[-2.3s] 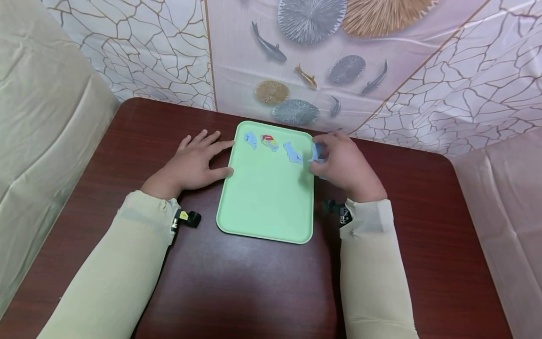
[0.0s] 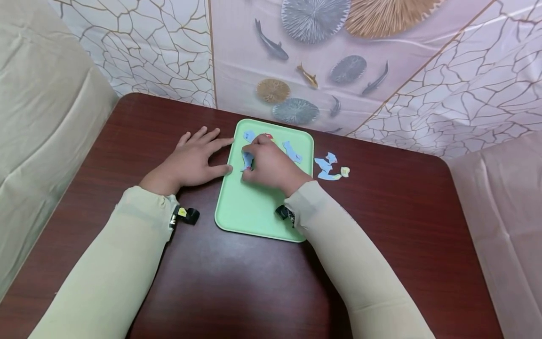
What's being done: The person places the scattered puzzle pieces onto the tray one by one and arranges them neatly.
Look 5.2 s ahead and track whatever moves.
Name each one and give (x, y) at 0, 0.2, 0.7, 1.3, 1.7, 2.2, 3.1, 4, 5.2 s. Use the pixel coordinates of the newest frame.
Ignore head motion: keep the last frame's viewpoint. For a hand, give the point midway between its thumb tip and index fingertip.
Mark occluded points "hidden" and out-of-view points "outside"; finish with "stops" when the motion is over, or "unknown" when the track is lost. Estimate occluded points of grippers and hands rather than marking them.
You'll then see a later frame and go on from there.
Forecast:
right hand: (251, 163) (251, 163) (250, 164) (249, 161) (255, 161) (289, 149) (335, 167) (333, 178) (334, 178)

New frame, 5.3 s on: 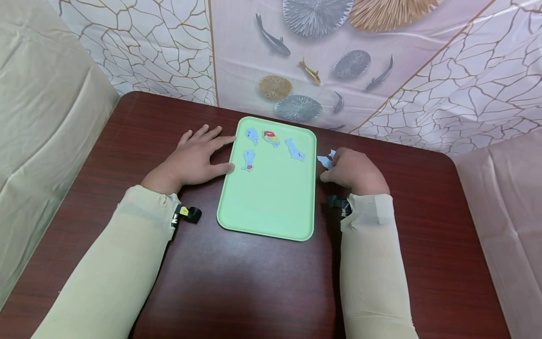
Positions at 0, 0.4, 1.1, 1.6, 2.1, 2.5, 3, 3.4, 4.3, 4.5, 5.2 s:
curved blue puzzle piece with yellow tip: hidden (329, 167) (313, 160) (290, 158) (280, 159) (270, 165) stops
right hand: (337, 176) (336, 170) (316, 160) (293, 157) (283, 158) (274, 164) (270, 166) (270, 167) (269, 170) (269, 169) (281, 156)

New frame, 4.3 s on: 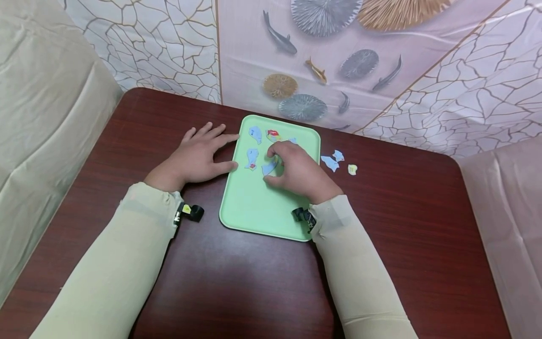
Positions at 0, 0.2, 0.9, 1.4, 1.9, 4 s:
right hand: (273, 169) (273, 169) (285, 156) (309, 148) (336, 149) (330, 163)

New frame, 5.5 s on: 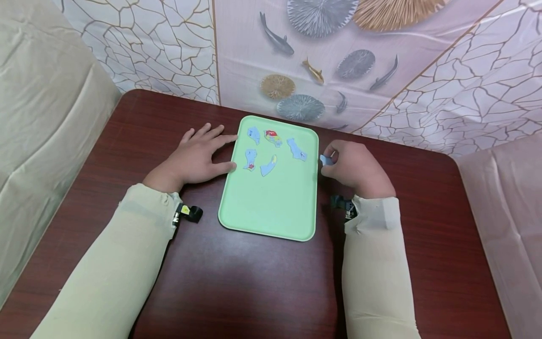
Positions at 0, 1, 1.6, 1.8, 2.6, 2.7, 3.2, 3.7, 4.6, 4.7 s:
pointed blue puzzle piece: (326, 160) (311, 162) (300, 165) (297, 165) (287, 166) stops
right hand: (332, 165) (317, 166) (305, 168) (302, 168) (292, 169) (292, 169) (289, 170) (288, 170) (302, 160) (304, 159)

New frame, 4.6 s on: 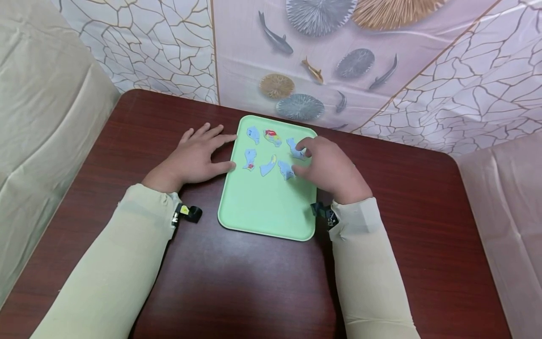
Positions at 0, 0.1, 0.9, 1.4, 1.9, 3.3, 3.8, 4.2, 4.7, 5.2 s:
small yellow puzzle piece: (351, 168) (351, 168) (351, 168) (351, 168) (351, 168) (348, 167) (348, 168) (346, 167) (335, 164) (322, 164)
right hand: (302, 159) (304, 158) (324, 154) (339, 152) (348, 155) (353, 170) (352, 172) (350, 171) (342, 169) (329, 168)

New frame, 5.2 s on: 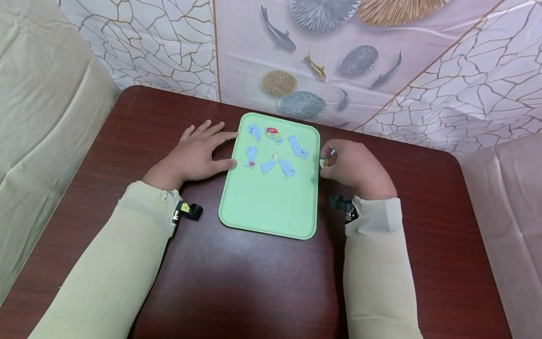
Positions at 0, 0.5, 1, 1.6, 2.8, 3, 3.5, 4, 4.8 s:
small yellow puzzle piece: (324, 163) (313, 164) (306, 167) stops
right hand: (331, 166) (317, 168) (311, 170) (309, 170) (334, 146) (339, 146) (340, 151) (339, 155) (339, 156)

